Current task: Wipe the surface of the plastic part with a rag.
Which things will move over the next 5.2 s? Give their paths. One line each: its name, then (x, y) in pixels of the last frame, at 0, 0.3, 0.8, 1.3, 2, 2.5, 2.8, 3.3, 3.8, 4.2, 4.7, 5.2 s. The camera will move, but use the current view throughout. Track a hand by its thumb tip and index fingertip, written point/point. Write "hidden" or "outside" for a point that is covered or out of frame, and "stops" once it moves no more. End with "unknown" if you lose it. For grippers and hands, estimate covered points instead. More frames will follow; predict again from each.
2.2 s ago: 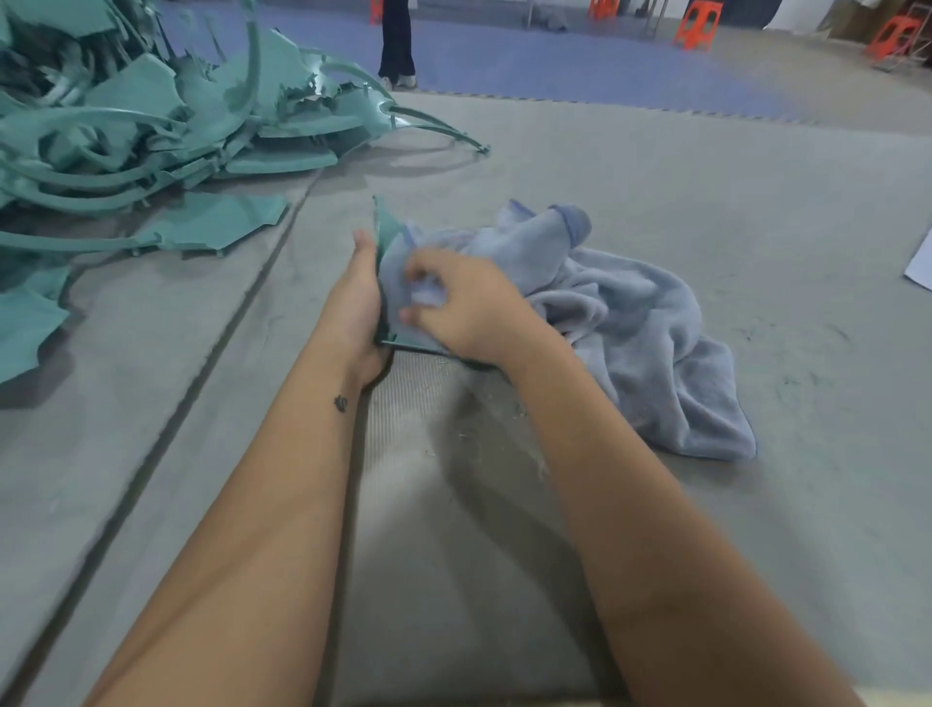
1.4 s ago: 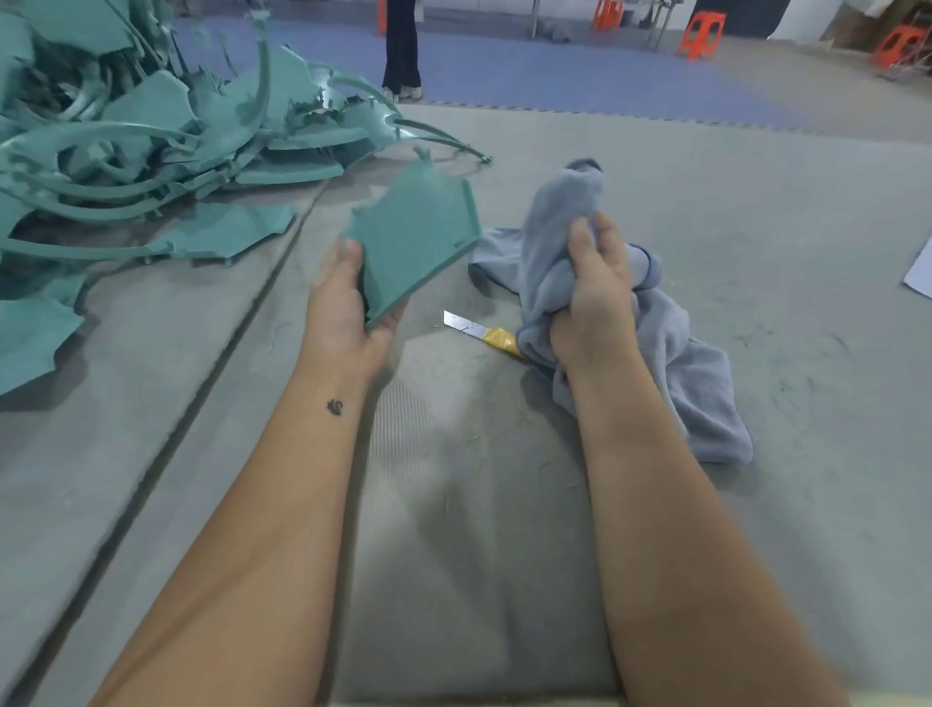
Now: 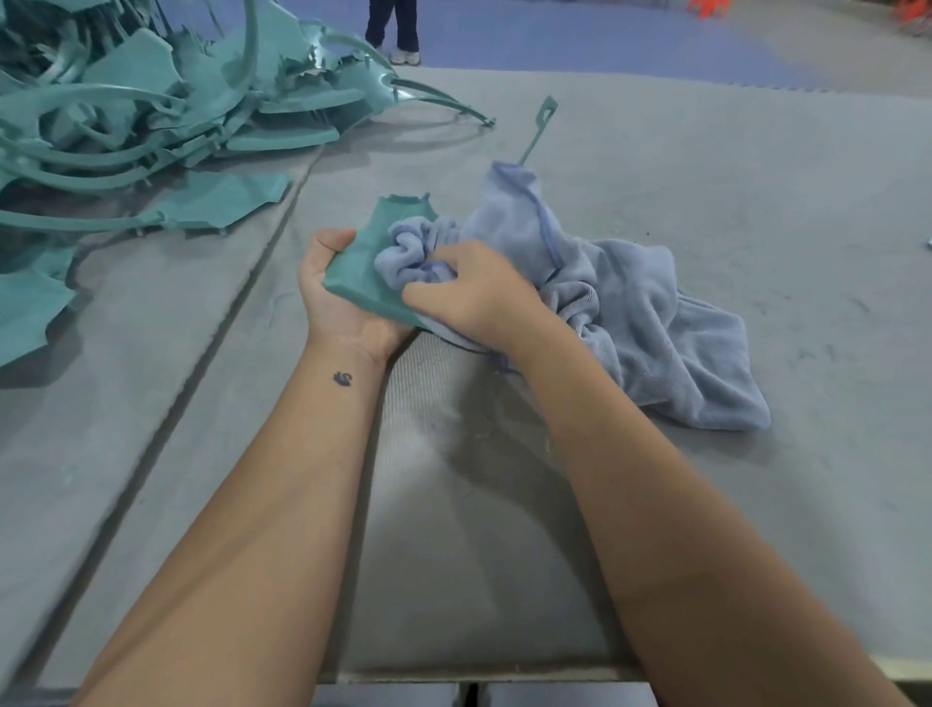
teal plastic part with a long curved arm: (371, 259) (402, 278) (387, 245) (449, 204) (409, 193) (421, 224) (443, 243) (424, 198) (428, 219) (451, 252) (417, 152) (412, 169)
gray-blue rag: (604, 306) (616, 298) (617, 289) (638, 307) (624, 296) (644, 287) (579, 258) (616, 297) (657, 293) (597, 257) (616, 301) (618, 309)
left hand: (364, 233)/(411, 219) (357, 242)/(407, 211) (333, 227)/(378, 193) (291, 215)/(398, 200) (414, 227)/(404, 209) (408, 243)/(402, 220) (414, 257)/(412, 237) (424, 233)/(401, 211) (415, 241)/(405, 213) (426, 259)/(418, 225) (428, 225)/(425, 202) (384, 211)/(390, 197)
right hand: (409, 287)/(448, 297) (465, 248)/(468, 221) (463, 228)/(480, 202) (511, 192)/(509, 222) (470, 196)/(470, 247) (565, 149)/(541, 211) (645, 130)/(610, 146) (474, 202)/(504, 207) (564, 152)/(554, 214) (701, 155)/(657, 177) (444, 213)/(439, 236) (446, 244)/(484, 221)

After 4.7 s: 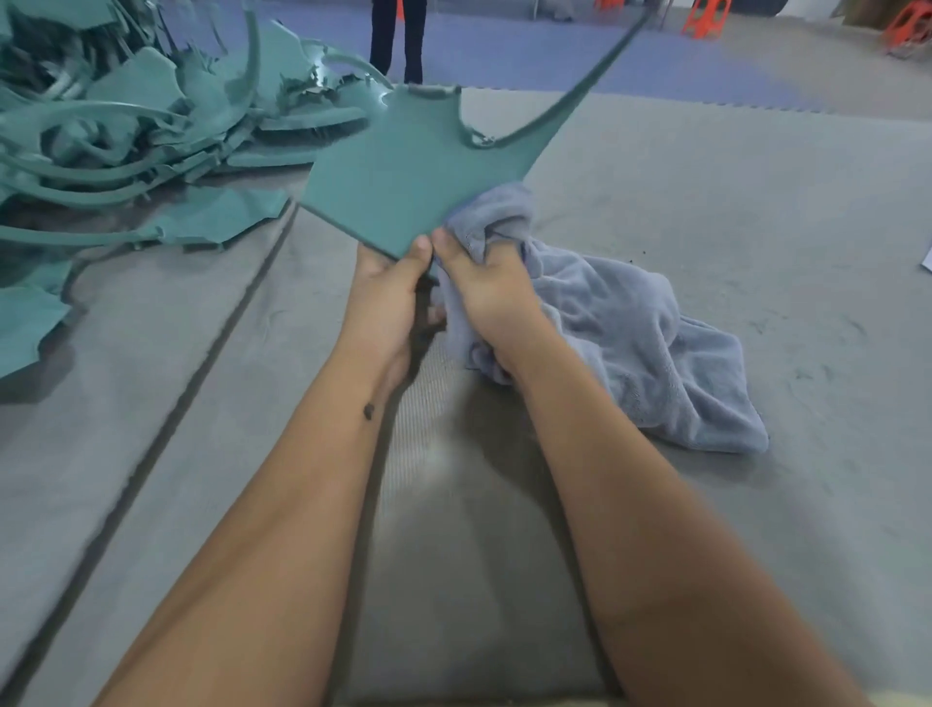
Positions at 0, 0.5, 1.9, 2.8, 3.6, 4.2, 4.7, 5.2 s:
teal plastic part with a long curved arm: (415, 172) (409, 189) (364, 216) (387, 213) (374, 202) (343, 219) (385, 208) (405, 199)
gray-blue rag: (612, 321) (614, 329) (637, 309) (595, 333) (553, 336) (567, 300) (558, 328) (600, 331)
left hand: (425, 244)/(422, 220) (381, 230)/(387, 215) (378, 247)/(360, 226) (364, 228)/(447, 233) (321, 211)/(365, 194) (311, 215)/(351, 204) (375, 217)/(399, 209) (409, 230)/(433, 231)
right hand: (441, 232)/(436, 254) (442, 262)/(480, 239) (575, 204)/(579, 220) (425, 264)/(434, 292) (508, 289)/(536, 289) (697, 183)/(655, 198) (562, 226)/(546, 154) (436, 266)/(454, 277)

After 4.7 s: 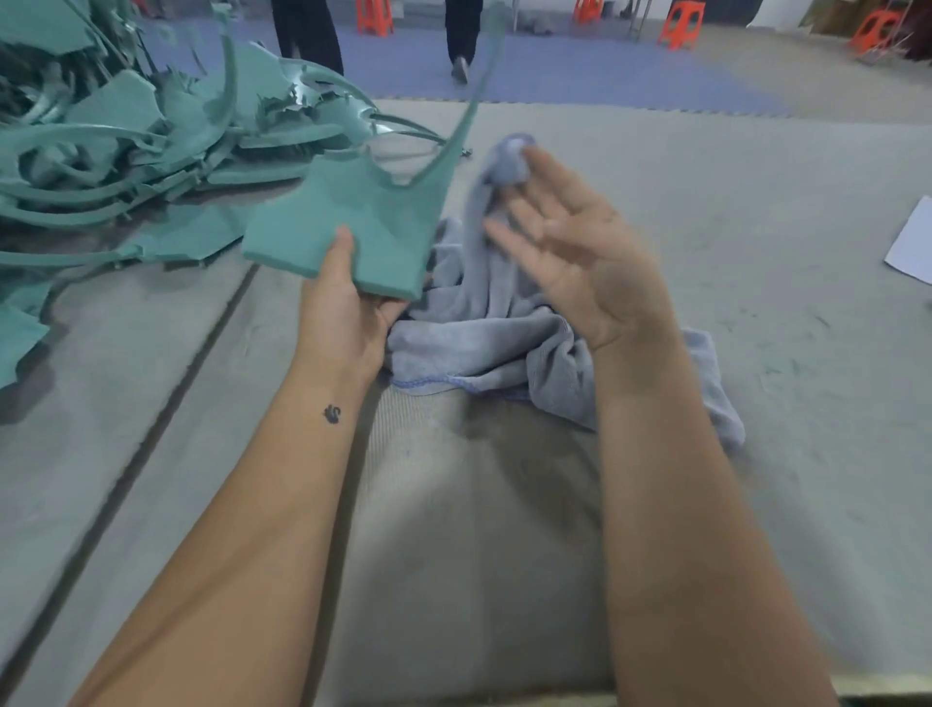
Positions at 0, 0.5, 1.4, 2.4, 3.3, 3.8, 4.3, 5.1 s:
teal plastic part with a long curved arm: (361, 222) (379, 212) (386, 218) (392, 265) (436, 267) (406, 297) (387, 332) (408, 320)
gray-blue rag: (532, 332) (573, 334) (573, 338) (522, 320) (507, 352) (516, 334) (562, 352) (574, 354)
left hand: (352, 231)/(375, 222) (385, 242)/(408, 242) (407, 260)/(405, 233) (396, 288)/(396, 262) (313, 230)/(379, 248) (379, 267)/(392, 259) (319, 246)/(421, 265) (394, 273)/(411, 269)
right hand: (530, 234)/(513, 166) (412, 276)/(430, 286) (462, 232)/(458, 251) (528, 213)/(534, 231) (512, 212)/(500, 239) (556, 229)/(570, 193) (398, 287)/(396, 293) (464, 282)/(448, 275)

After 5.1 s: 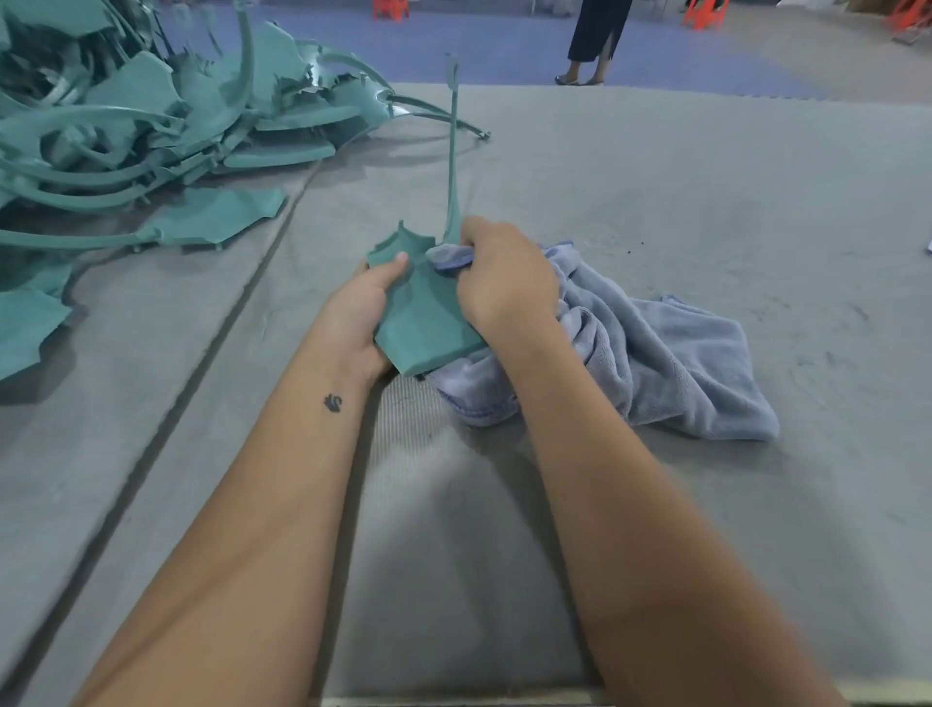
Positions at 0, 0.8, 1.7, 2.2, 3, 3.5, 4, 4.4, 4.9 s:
teal plastic part with a long curved arm: (425, 306) (387, 254) (435, 251) (412, 265) (392, 264) (366, 230) (373, 225) (507, 256) (479, 237)
gray-blue rag: (597, 343) (536, 321) (526, 335) (608, 337) (587, 336) (585, 338) (592, 339) (642, 372) (642, 372)
left hand: (412, 257)/(429, 253) (370, 248)/(382, 240) (408, 246)/(420, 237) (372, 186)/(446, 208) (368, 218)/(428, 215) (298, 220)/(381, 210) (314, 217)/(373, 201) (483, 302)/(532, 244) (397, 233)/(361, 182)
right hand: (484, 267)/(467, 260) (565, 190)/(574, 196) (543, 224)/(535, 233) (419, 234)/(407, 216) (422, 238)/(437, 260) (406, 298)/(423, 296) (470, 250)/(469, 263) (593, 223)/(544, 216) (550, 255)/(550, 251)

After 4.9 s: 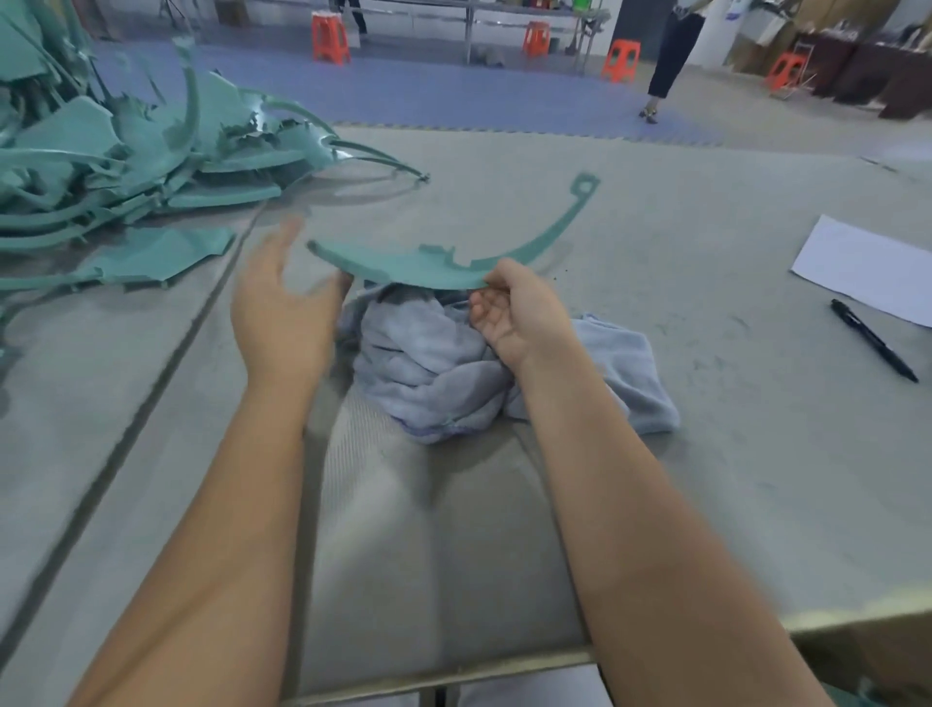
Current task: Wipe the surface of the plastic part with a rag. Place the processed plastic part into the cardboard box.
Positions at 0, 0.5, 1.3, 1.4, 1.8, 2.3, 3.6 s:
teal plastic part with a long curved arm: (419, 268) (371, 224) (770, 350) outside outside outside hidden
gray-blue rag: (495, 372) (495, 372) (495, 372) (495, 372) (495, 372) hidden (525, 357)
left hand: (344, 267)/(309, 223) (412, 264)/(419, 266) (758, 361)/(766, 351) (918, 440)/(911, 435) outside outside (386, 313)/(408, 306)
right hand: (482, 282)/(482, 279) (453, 292)/(454, 285) (915, 402)/(894, 422) outside outside outside (419, 302)/(394, 299)

